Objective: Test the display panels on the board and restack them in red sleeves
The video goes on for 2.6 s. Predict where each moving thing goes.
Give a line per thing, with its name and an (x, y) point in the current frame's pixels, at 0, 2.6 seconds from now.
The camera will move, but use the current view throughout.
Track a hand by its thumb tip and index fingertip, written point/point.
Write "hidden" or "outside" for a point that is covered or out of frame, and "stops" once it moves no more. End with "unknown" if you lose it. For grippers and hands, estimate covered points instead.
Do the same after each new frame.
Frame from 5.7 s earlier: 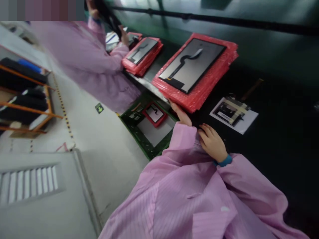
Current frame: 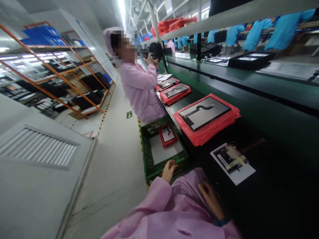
right hand: (195, 182)/(197, 184) (205, 177)/(209, 189)

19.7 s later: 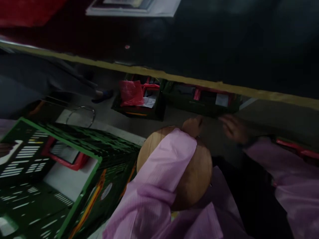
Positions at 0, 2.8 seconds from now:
white paper slip: (222, 100) (222, 114)
left hand: (201, 122)/(201, 121) (204, 117)/(200, 111)
right hand: (224, 113)/(220, 113) (218, 117)/(217, 113)

